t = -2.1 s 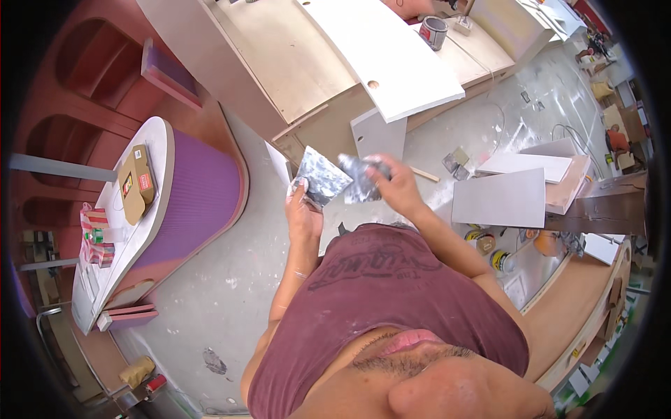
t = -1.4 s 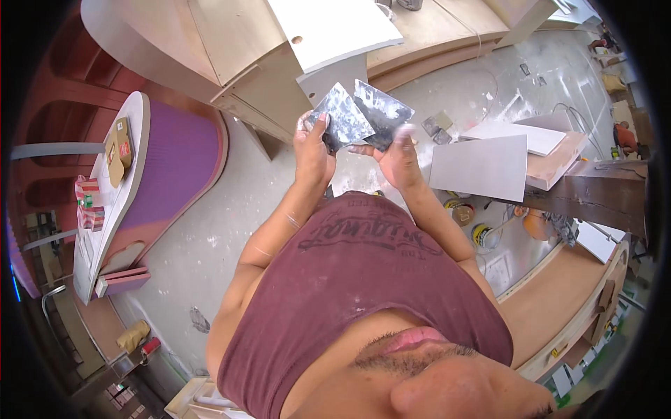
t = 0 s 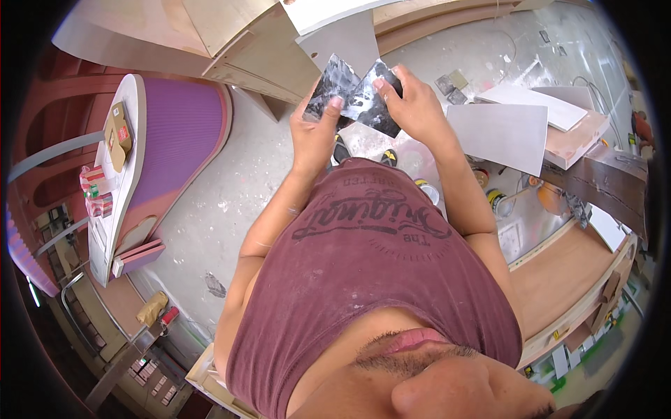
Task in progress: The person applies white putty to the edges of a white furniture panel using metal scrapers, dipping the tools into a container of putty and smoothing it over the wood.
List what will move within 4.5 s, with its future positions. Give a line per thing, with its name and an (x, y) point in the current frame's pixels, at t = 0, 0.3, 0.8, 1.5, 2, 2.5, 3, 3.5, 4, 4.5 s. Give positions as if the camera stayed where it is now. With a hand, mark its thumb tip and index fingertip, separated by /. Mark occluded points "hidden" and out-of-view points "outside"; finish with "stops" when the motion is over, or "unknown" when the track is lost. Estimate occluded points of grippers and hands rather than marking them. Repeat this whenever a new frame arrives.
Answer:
dark metal putty scraper: (332, 88) (337, 99) (346, 125) (347, 105) (333, 90) (333, 109) (346, 108) (339, 113) (344, 116) (360, 117)
dark metal putty scraper: (375, 100) (375, 100) (371, 113) (370, 114) (404, 97) (379, 109) (387, 108) (414, 67) (372, 128) hidden
left hand: (340, 99)/(333, 79) (348, 109)/(341, 83) (365, 132)/(365, 112) (364, 122)/(361, 102) (326, 95)/(334, 80) (343, 101)/(368, 100) (370, 123)/(368, 112) (345, 118)/(346, 110) (343, 126)/(344, 116) (357, 110)/(360, 105)
right hand: (379, 82)/(392, 80) (376, 76)/(391, 80) (360, 92)/(374, 84) (362, 92)/(380, 90) (413, 67)/(422, 83) (379, 83)/(396, 96) (387, 83)/(404, 93) (433, 58)/(435, 52) (373, 111)/(368, 99) (377, 88)/(366, 86)

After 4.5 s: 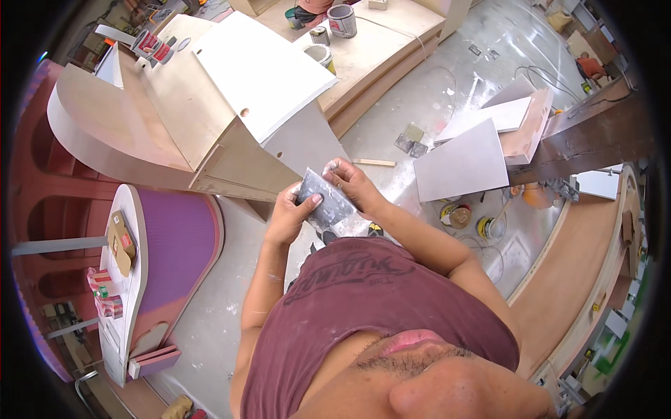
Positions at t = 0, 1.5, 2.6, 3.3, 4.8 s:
dark metal putty scraper: (323, 200) (308, 192) (301, 184) (312, 178) (281, 168)
dark metal putty scraper: hidden (331, 181) (328, 168) (339, 174) (352, 159)
left hand: (318, 195)/(320, 190) (308, 184)/(307, 182) (304, 179)/(303, 181) (313, 172)/(309, 171) (262, 164)/(276, 160)
right hand: (329, 172)/(321, 173) (331, 183)/(322, 172) (330, 185)/(321, 171) (339, 178)/(332, 161) (354, 159)/(352, 145)

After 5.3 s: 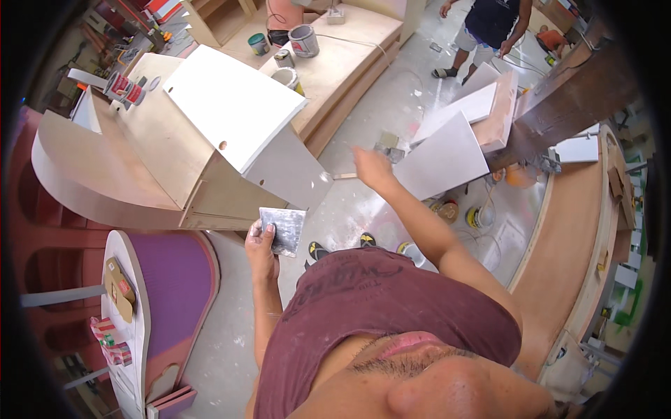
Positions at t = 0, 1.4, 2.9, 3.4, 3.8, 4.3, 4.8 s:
dark metal putty scraper: (281, 229) (288, 223) (308, 232) (313, 226) (318, 221) (308, 220) (288, 205)
dark metal putty scraper: hidden (329, 198) (346, 180) (346, 181) (331, 215) (323, 215) (349, 190)
left hand: (271, 225)/(268, 217) (252, 221)/(290, 191) (296, 209)/(307, 216) (291, 206)/(303, 206) (297, 207)/(306, 208) (293, 207)/(297, 211) (272, 208)/(271, 203)
right hand: (350, 162)/(351, 149) (341, 209)/(335, 188) (354, 190)/(352, 179) (357, 180)/(352, 172) (328, 208)/(316, 208) (322, 218)/(315, 214) (351, 192)/(348, 184)

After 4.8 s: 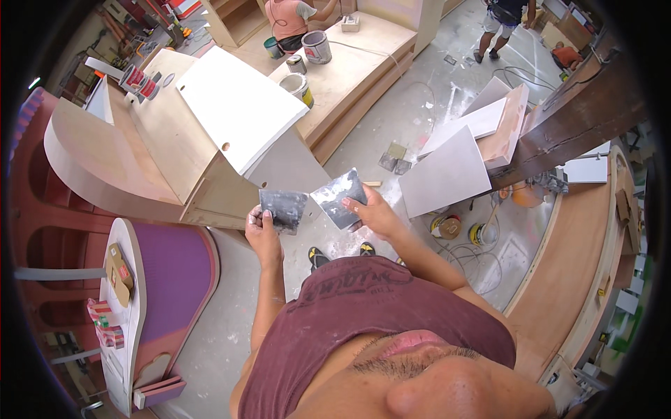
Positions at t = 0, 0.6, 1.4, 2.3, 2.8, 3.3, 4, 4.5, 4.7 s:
dark metal putty scraper: (282, 208) (292, 208) (309, 191) (331, 107) (313, 78) (282, 95) (341, 86) (324, 83) (310, 69)
dark metal putty scraper: (341, 198) (343, 208) (384, 190) (398, 90) (406, 41) (304, 42) (295, 101) (290, 86) (291, 69)
left hand: (267, 210)/(266, 205) (276, 206)/(274, 200) (298, 182)/(300, 179) (315, 104)/(313, 99) (297, 78)/(294, 79) (266, 98)/(261, 101) (329, 95)/(325, 100) (313, 88)/(311, 94) (301, 73)/(294, 81)
right hand: (342, 201)/(341, 192) (346, 209)/(355, 199) (388, 189)/(394, 189) (407, 84)/(410, 86) (415, 36)/(415, 38) (307, 37)/(305, 38) (298, 101)/(298, 102) (294, 79)/(293, 82) (295, 65)/(290, 68)

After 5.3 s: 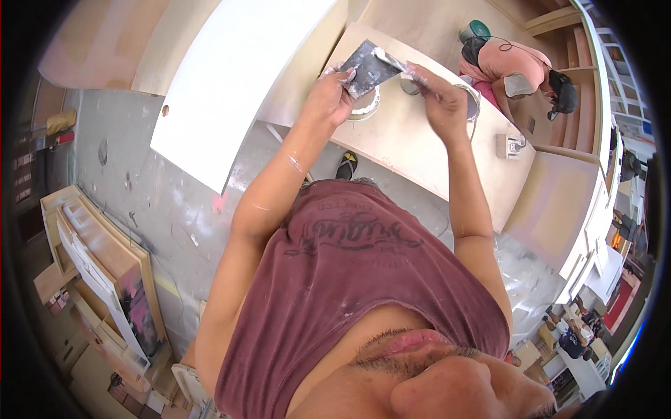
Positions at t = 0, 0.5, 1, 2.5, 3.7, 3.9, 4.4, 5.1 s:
dark metal putty scraper: (367, 69) (353, 54) (353, 49) (350, 73) (208, 179) (185, 209) (158, 195) (144, 136)
dark metal putty scraper: (404, 69) (415, 50) (390, 71) (389, 65) (328, 64) (252, 88) (222, 97) (203, 130)
left hand: (352, 71)/(352, 62) (336, 58)/(326, 44) (331, 53)/(322, 39) (332, 77)/(327, 65) (197, 191)/(194, 179) (178, 219)/(177, 209) (150, 206)/(150, 198) (134, 139)/(137, 132)
right hand: (421, 87)/(410, 69) (417, 70)/(419, 53) (389, 69)/(387, 48) (403, 64)/(398, 65) (340, 73)/(343, 66) (257, 87)/(263, 77) (219, 100)/(229, 77) (196, 131)/(213, 110)

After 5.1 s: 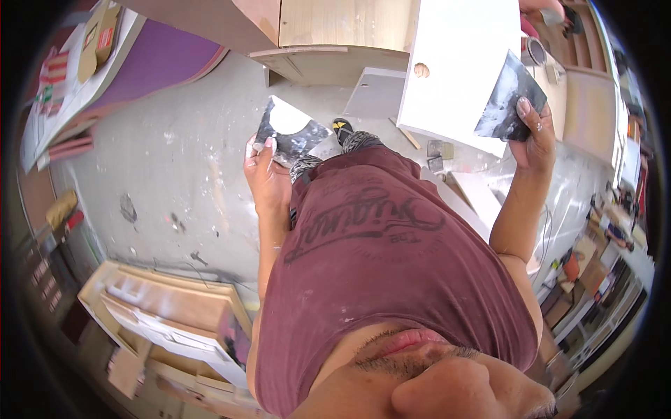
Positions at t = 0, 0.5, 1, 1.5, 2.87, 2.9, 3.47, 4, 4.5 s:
dark metal putty scraper: (288, 129) (292, 107) (335, 123) (316, 124) (317, 103) stops
dark metal putty scraper: (511, 101) (433, 188) (375, 172) (361, 152) (422, 140) (421, 139) (413, 138) (421, 137) (423, 140)
left hand: (268, 140)/(265, 128) (273, 104)/(277, 92) (319, 119)/(328, 103) (322, 131)/(331, 116) (299, 93)/(309, 86) stops
right hand: (519, 104)/(512, 81) (441, 198)/(448, 183) (380, 180)/(394, 169) (369, 157)/(380, 144) (408, 152)/(407, 138) (408, 152)/(407, 137) (402, 152)/(402, 136) (411, 150)/(412, 135) (414, 153)/(414, 136)

